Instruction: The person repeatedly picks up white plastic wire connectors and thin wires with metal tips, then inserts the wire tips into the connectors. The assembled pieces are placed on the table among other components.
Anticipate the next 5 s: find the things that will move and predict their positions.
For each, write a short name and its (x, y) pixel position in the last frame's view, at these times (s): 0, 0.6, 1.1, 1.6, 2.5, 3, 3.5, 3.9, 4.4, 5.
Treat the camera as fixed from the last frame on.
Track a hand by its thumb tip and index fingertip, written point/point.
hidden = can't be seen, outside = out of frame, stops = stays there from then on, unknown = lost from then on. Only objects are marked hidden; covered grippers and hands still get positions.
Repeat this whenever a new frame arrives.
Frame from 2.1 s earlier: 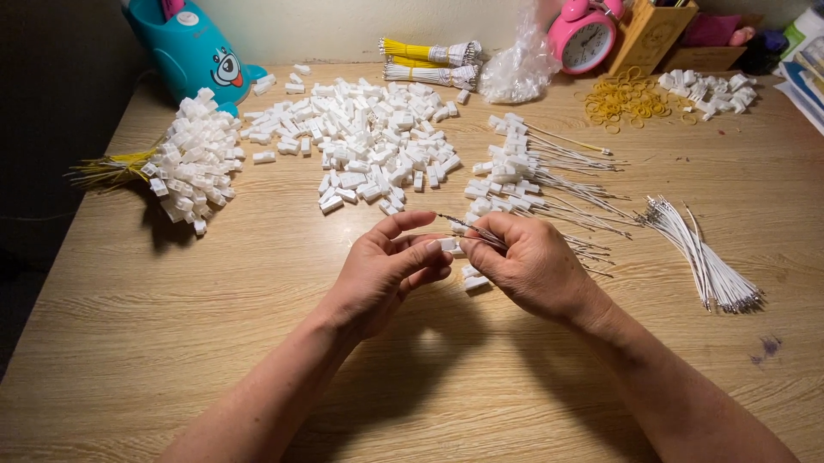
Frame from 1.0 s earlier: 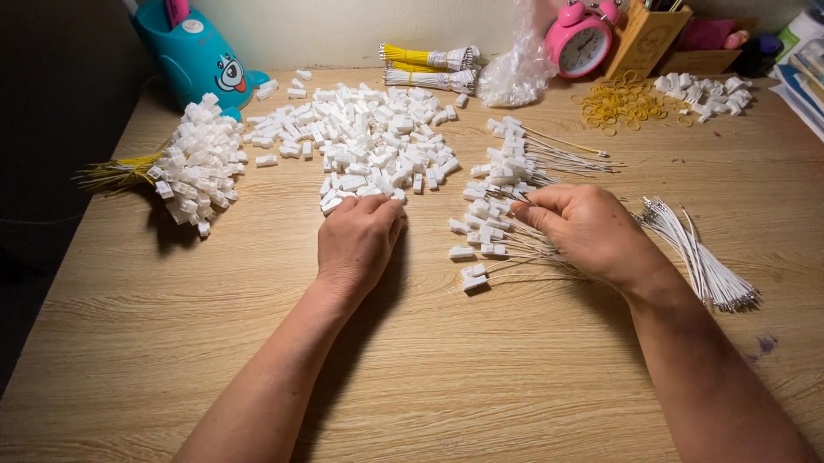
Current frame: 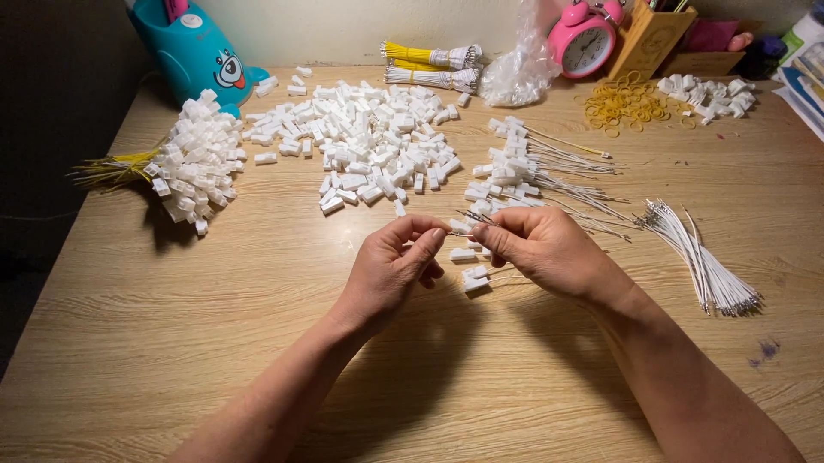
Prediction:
small bunch of thin white wires: (496, 225) (516, 227) (513, 229) (509, 230) (506, 230) (502, 233) (499, 233) (500, 231) (493, 235) (487, 237)
left hand: (439, 234)/(446, 228) (441, 237)/(440, 213) (451, 256)/(447, 222) (452, 259)/(442, 212) (447, 251)/(435, 207) (452, 254)/(439, 210) (449, 252)/(438, 207) (448, 252)/(436, 207) stops
right hand: (470, 227)/(479, 252) (487, 238)/(486, 240) (484, 246)/(484, 246) (484, 246)/(483, 248) (487, 242)/(485, 243) (479, 241)/(479, 243) (480, 245)/(478, 249) (478, 242)/(478, 247) (474, 243)/(474, 248) (471, 242)/(472, 249)

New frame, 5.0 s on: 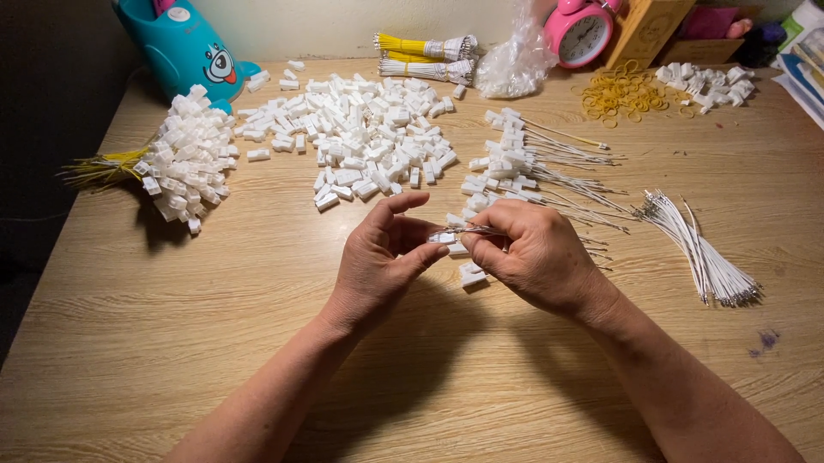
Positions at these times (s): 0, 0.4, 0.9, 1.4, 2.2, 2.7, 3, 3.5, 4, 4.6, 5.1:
small bunch of thin white wires: (484, 231) (483, 234) (496, 231) (494, 224) (477, 228) (507, 216) (513, 215) (503, 218) (500, 216) (498, 217) (489, 219)
white plastic connector: (442, 239) (444, 243) (461, 246) (461, 247) (461, 247) (461, 247) (461, 247) (461, 247) (461, 247) hidden hidden
white plastic connector: (396, 202) (396, 202) (396, 202) (397, 206) (435, 224) (431, 227) (433, 230) (430, 227) (433, 224) (436, 224) (440, 227)
left hand: (449, 250)/(428, 198) (451, 251)/(429, 199) (405, 226)/(402, 195) (395, 211)/(401, 210) (439, 225)/(447, 227) (431, 233)/(445, 206) (432, 234)/(436, 207) (424, 219)/(428, 209) (420, 224)/(422, 214) (423, 223)/(433, 211) (427, 225)/(436, 215)
right hand: (468, 237)/(469, 244) (466, 238)/(466, 243) (490, 239)/(482, 247) (471, 230)/(465, 243) (453, 232)/(469, 267) (472, 228)/(473, 231) (479, 228)/(478, 229) (475, 230)/(477, 232) (471, 226)/(478, 228) (470, 225)/(476, 224) (465, 228)/(470, 228)

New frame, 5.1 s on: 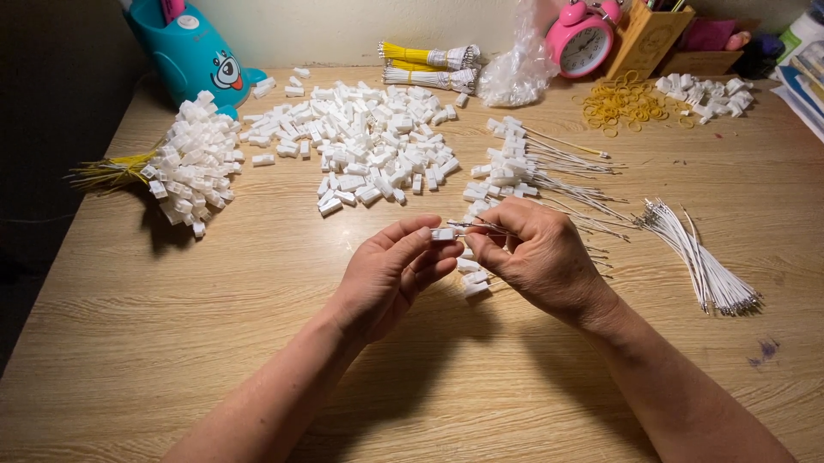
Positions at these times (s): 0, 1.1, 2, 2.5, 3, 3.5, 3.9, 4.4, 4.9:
small bunch of thin white wires: (491, 226) (503, 229) (481, 235) (505, 232) (525, 233) (520, 241) (513, 246) (515, 250) (532, 242)
white plastic connector: (442, 234) (468, 238) hidden hidden hidden hidden hidden hidden hidden
white plastic connector: hidden (376, 190) (440, 230) (453, 238) (445, 227) (451, 242) (457, 253) (460, 254) (453, 247)
left hand: (429, 232)/(438, 222) (378, 202)/(378, 175) (445, 228)/(451, 221) (454, 240)/(461, 236) (437, 234)/(444, 210) (439, 246)/(448, 227) (452, 245)/(457, 242) (462, 250)/(464, 254) (444, 247)/(453, 237)
right hand: (467, 235)/(472, 235) (497, 235)/(483, 237) (472, 239)/(466, 251) (472, 239)/(468, 240) (492, 233)/(490, 228) (492, 244)/(492, 244) (488, 250)/(489, 248) (481, 256)/(481, 265) (497, 252)/(499, 257)

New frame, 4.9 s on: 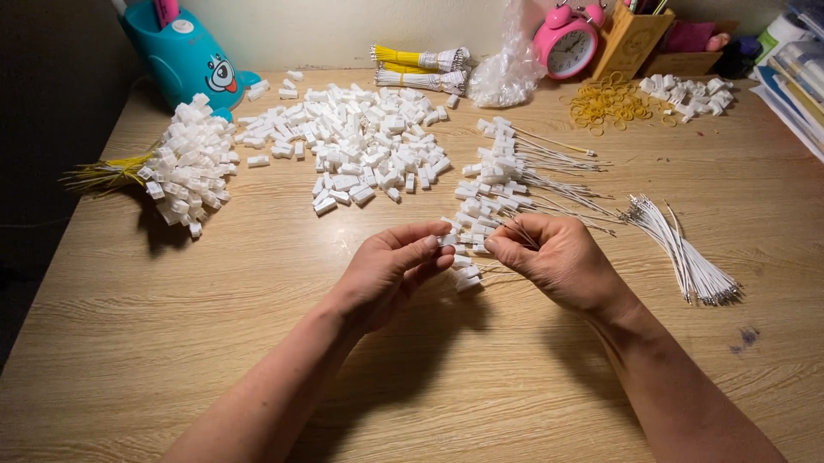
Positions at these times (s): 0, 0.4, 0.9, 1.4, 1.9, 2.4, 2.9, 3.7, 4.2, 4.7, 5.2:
small bunch of thin white wires: (521, 234) (517, 236) (512, 239) (506, 242) (506, 241) (504, 241) (504, 239) (510, 222) (491, 242) (519, 232) (522, 241)
white plastic connector: (393, 194) (393, 194) (393, 194) (393, 194) (393, 194) (393, 194) (393, 194) (399, 192) (453, 242) (442, 238) (452, 246)
left hand: (437, 240)/(446, 232) (441, 245)/(448, 231) (446, 245)/(446, 226) (446, 246)/(445, 226) (448, 244)/(446, 222) (452, 249)/(449, 229) (426, 228)/(423, 204) (395, 206)/(399, 186) (455, 241)/(459, 234) (441, 242)/(444, 222) (445, 251)/(454, 234)
right hand: (488, 244)/(490, 249) (488, 250)/(489, 253) (486, 253)/(486, 256) (480, 251)/(479, 253) (481, 249)/(482, 255) (481, 249)/(480, 252) (487, 242)/(484, 243) (498, 223)/(494, 247) (473, 245)/(467, 254) (491, 234)/(490, 239) (492, 242)/(492, 247)

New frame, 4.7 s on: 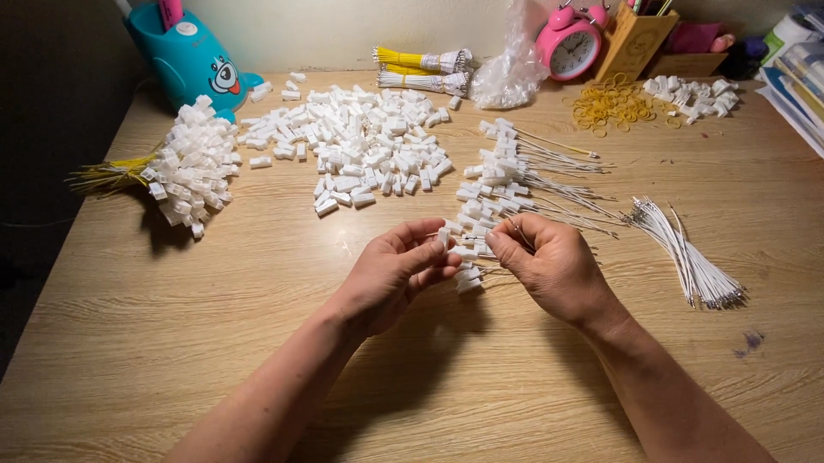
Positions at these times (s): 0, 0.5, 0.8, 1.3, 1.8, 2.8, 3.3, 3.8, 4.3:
small bunch of thin white wires: (520, 234) (524, 243) (520, 242) (517, 246) (510, 250) (506, 248) (511, 235) (520, 220) (493, 248)
white plastic connector: (443, 239) (453, 248) (454, 248) (458, 254) (461, 253) (461, 254) (464, 255) (464, 255) hidden
white plastic connector: (363, 199) (363, 199) (363, 199) (363, 199) (363, 199) (363, 199) (362, 198) (412, 213) (442, 245)
left hand: (442, 244)/(445, 224) (446, 253)/(455, 236) (446, 253)/(455, 236) (450, 254)/(454, 235) (452, 253)/(450, 235) (448, 246)/(444, 219) (364, 216)/(363, 207) (411, 218)/(415, 201) (429, 228)/(449, 234)
right hand: (492, 236)/(492, 241) (494, 244)/(493, 249) (488, 252)/(489, 255) (488, 256)/(487, 259) (483, 262)/(480, 263) (486, 257)/(482, 262) (494, 232)/(483, 229) (510, 224)/(489, 223) (483, 248)/(482, 246)

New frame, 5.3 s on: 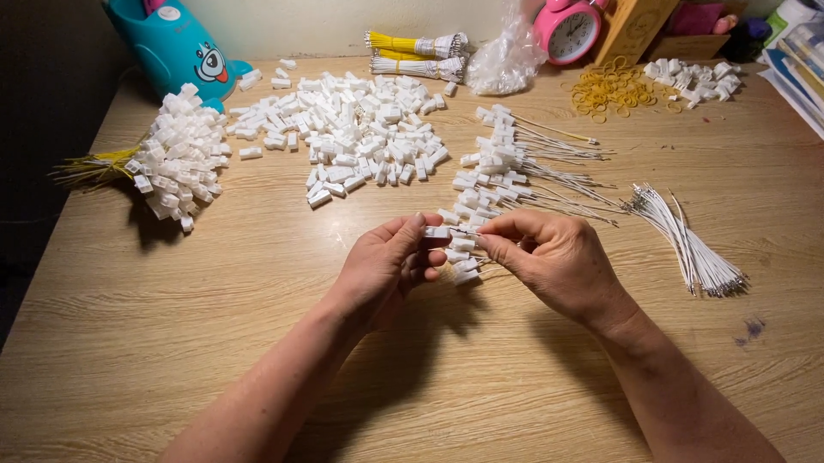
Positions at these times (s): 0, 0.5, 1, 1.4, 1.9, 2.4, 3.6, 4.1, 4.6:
small bunch of thin white wires: hidden hidden hidden hidden hidden hidden (693, 237) (680, 226) (720, 198)
left hand: (422, 215)/(440, 221) (426, 218)/(443, 224) (431, 216)/(446, 224) (428, 216)/(442, 225) (429, 218)/(444, 226) (435, 220)/(448, 227) (395, 179)/(387, 166) (376, 179)/(377, 189) (369, 176)/(383, 174)
right hand: (479, 243)/(475, 237) (485, 245)/(481, 242) (486, 240)/(484, 243) (481, 235)/(476, 236) (478, 237)/(477, 239) (469, 238)/(471, 240) (509, 219)/(505, 222) (647, 208)/(680, 234) (701, 195)/(715, 208)

